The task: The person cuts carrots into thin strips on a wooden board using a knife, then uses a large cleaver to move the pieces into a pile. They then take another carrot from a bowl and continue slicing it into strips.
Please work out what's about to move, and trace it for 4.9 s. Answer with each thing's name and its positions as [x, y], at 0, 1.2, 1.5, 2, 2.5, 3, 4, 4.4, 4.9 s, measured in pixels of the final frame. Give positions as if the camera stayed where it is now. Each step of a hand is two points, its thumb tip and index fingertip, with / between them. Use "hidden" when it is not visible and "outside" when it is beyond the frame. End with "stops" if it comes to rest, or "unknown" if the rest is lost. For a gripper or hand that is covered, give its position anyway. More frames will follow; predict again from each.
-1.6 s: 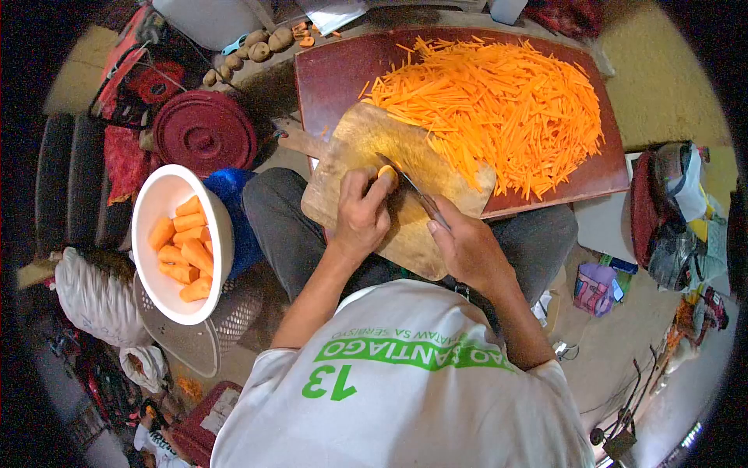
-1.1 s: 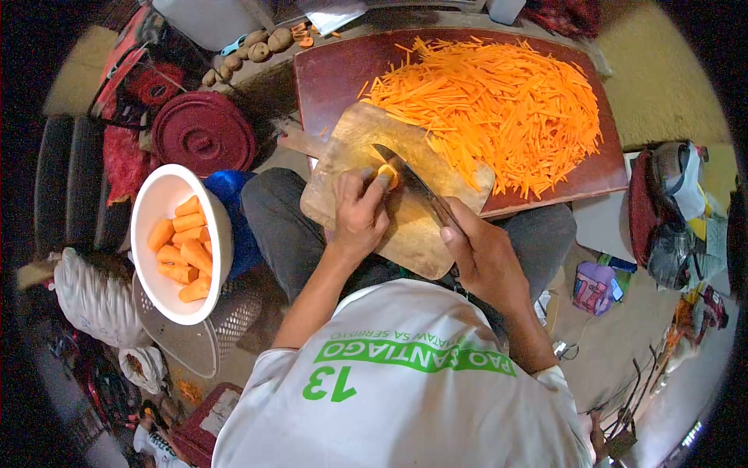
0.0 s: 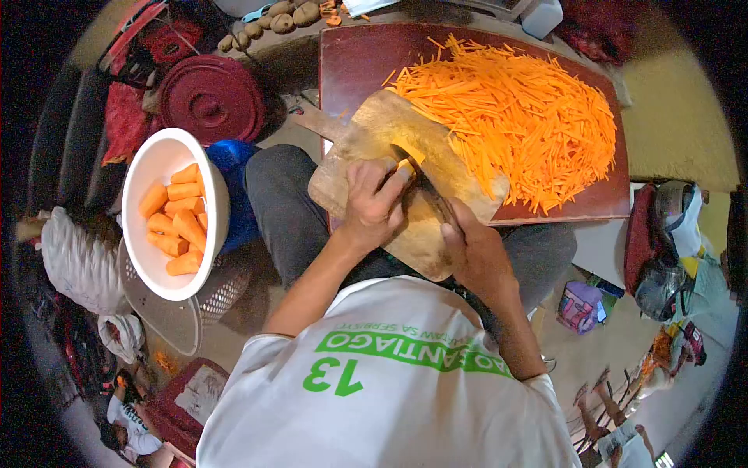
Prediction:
peeled carrot piece: [406, 168] [405, 171] [403, 170] [403, 174] [401, 175] [403, 178] [400, 176] [399, 178] [393, 177]
left hand: [396, 195]/[407, 170] [393, 199]/[406, 176] [391, 195]/[404, 174] [388, 198]/[400, 175] [389, 197]/[400, 177] [386, 199]/[396, 180] [385, 195]/[394, 180] stops
right hand: [448, 227]/[450, 204] [457, 239]/[456, 212] [444, 234]/[445, 209] [458, 237]/[454, 209] [444, 235]/[442, 211] [450, 235]/[449, 206] [446, 234]/[445, 208] [446, 235]/[445, 204] [434, 238]/[434, 215]

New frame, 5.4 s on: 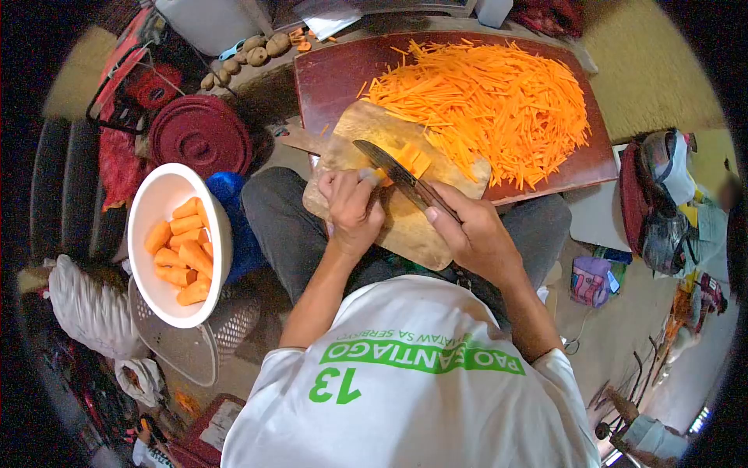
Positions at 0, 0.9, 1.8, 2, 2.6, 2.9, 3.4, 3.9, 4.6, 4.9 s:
kitchen knife with wooden handle: [404, 181] [408, 191] [457, 191] [462, 193] [457, 188] [458, 197] [445, 208] [446, 211] [451, 208] [453, 214]
peeled carrot piece: [382, 177] [380, 176] [406, 163] [411, 159] [402, 133] [395, 129] [389, 124] stops
flat carrot slices: hidden hidden hidden hidden [407, 149] [407, 149] [411, 148] [402, 157] [424, 204] [423, 206]
left hand: [371, 195]/[377, 180] [370, 194]/[378, 180] [398, 186]/[398, 162] [393, 180]/[405, 151] [379, 147]/[397, 124] [380, 149]/[395, 127] [398, 167]/[406, 150] [397, 175]/[399, 161] [407, 226]/[428, 203] [416, 224]/[421, 198]
right hand: [431, 212]/[425, 185] [428, 220]/[424, 198] [473, 221]/[473, 201] [477, 223]/[477, 203] [469, 222]/[471, 196] [475, 236]/[476, 207] [458, 260]/[456, 221] [454, 262]/[457, 226] [462, 251]/[465, 213] [464, 253]/[466, 220]

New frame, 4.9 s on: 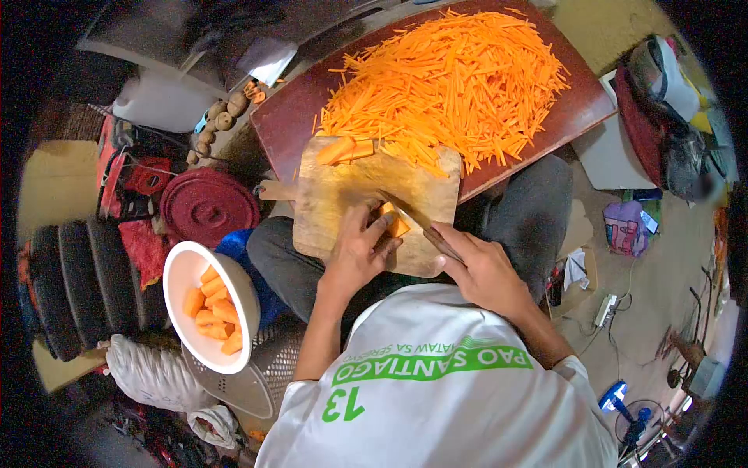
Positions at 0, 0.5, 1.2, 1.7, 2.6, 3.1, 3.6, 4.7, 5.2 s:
kitchen knife with wooden handle: [421, 223] [417, 217] [405, 207] [407, 215] [400, 213] [396, 209] [391, 206] stops
flat carrot slices: [395, 221] [391, 215] [399, 204] [401, 207] [399, 203] [398, 201] [397, 199] [389, 200] [391, 199]
right hand: [442, 259]/[437, 224] [442, 261]/[435, 221] [433, 255]/[426, 209] [433, 262]/[428, 220] [426, 257]/[419, 217] [423, 254]/[415, 214] [416, 251]/[413, 215] [406, 240]/[399, 204] [410, 239]/[402, 207]

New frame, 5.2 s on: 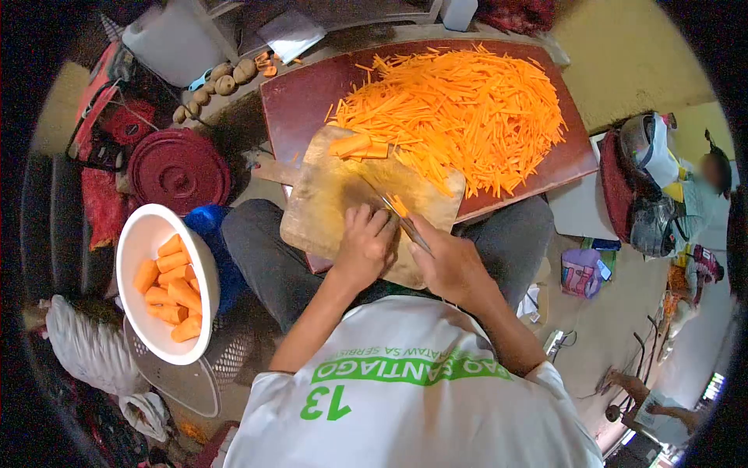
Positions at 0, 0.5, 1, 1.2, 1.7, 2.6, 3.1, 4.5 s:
kitchen knife with wooden handle: [397, 214] [397, 209] [395, 210] [415, 223] [433, 193] [428, 213] [425, 210] [422, 229]
flat carrot slices: [396, 206] [400, 208] [399, 205] [399, 218] [430, 173] hidden hidden hidden
flat carrot slices: hidden hidden hidden hidden hidden [350, 148] [401, 202] [400, 209]
left hand: [390, 247]/[394, 220] [391, 244]/[394, 222] [391, 244]/[393, 225] [391, 235]/[389, 224] [390, 225]/[389, 214] [353, 160]/[347, 138] [409, 230]/[403, 211] [398, 231]/[401, 213]
right hand: [415, 248]/[412, 216] [419, 248]/[417, 216] [417, 246]/[414, 210] [439, 266]/[434, 232] [450, 228]/[449, 199] [443, 250]/[443, 219] [441, 247]/[439, 216] [434, 271]/[438, 234]

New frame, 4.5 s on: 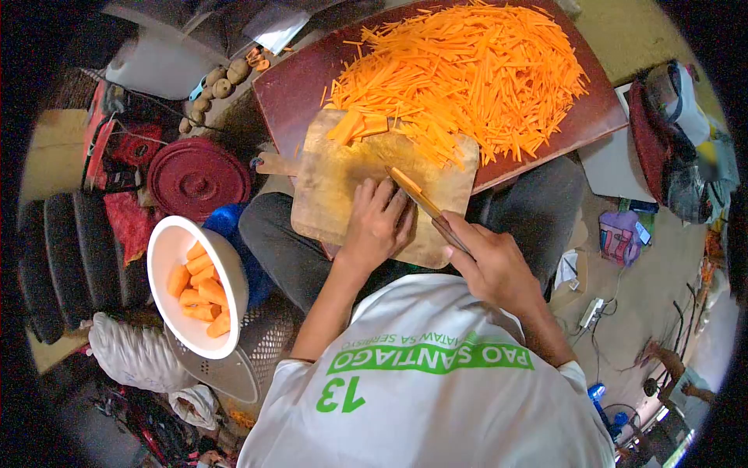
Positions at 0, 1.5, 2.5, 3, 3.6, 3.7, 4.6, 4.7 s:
kitchen knife with wooden handle: [429, 208] [418, 204] [416, 199] [414, 203] [407, 203] [407, 201] [419, 207] [420, 214]
left hand: [407, 211]/[408, 191] [400, 214]/[403, 194] [400, 211]/[402, 191] [400, 215]/[401, 193] [398, 217]/[400, 194] [398, 218]/[401, 193] [383, 192]/[380, 190] [381, 196]/[378, 188]
right hand: [445, 253]/[447, 212] [442, 253]/[441, 217] [435, 240]/[434, 209] [432, 242]/[431, 215] [425, 235]/[424, 213] [425, 230]/[424, 208] [446, 244]/[441, 225] [445, 245]/[438, 223]

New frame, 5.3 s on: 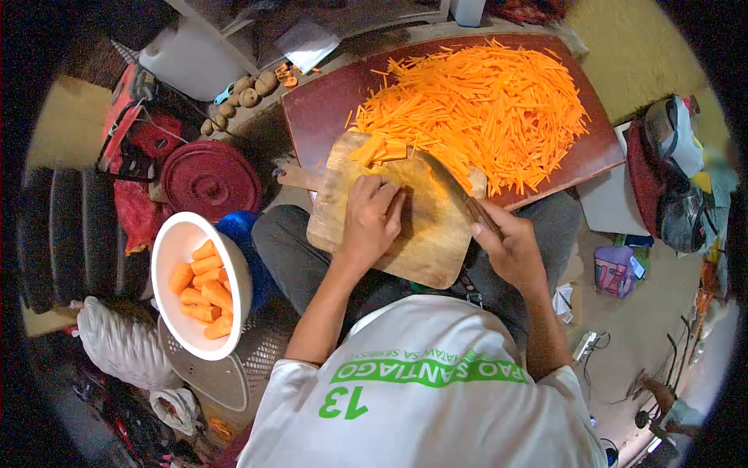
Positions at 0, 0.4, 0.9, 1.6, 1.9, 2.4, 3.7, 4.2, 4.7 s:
kitchen knife with wooden handle: [453, 187] [465, 187] [452, 218] [451, 205] [452, 205] [453, 207] [433, 213] [432, 221] [427, 221]
flat carrot slices: hidden hidden hidden [362, 151] [367, 150] [395, 178] [418, 199] stops
left hand: [398, 205]/[400, 187] [424, 197]/[434, 172] [374, 157]/[375, 137] [370, 153]/[363, 138] [366, 162]/[369, 137] [411, 193]/[405, 179] [412, 236]/[423, 212] [412, 237]/[423, 210] [409, 238]/[419, 214]
right hand: [476, 224]/[474, 203] [486, 229]/[483, 204] [468, 253]/[465, 228] [469, 242]/[466, 218] [468, 241]/[466, 217] [469, 243]/[468, 220] [450, 251]/[450, 216] [448, 258]/[449, 224] [444, 259]/[445, 228]

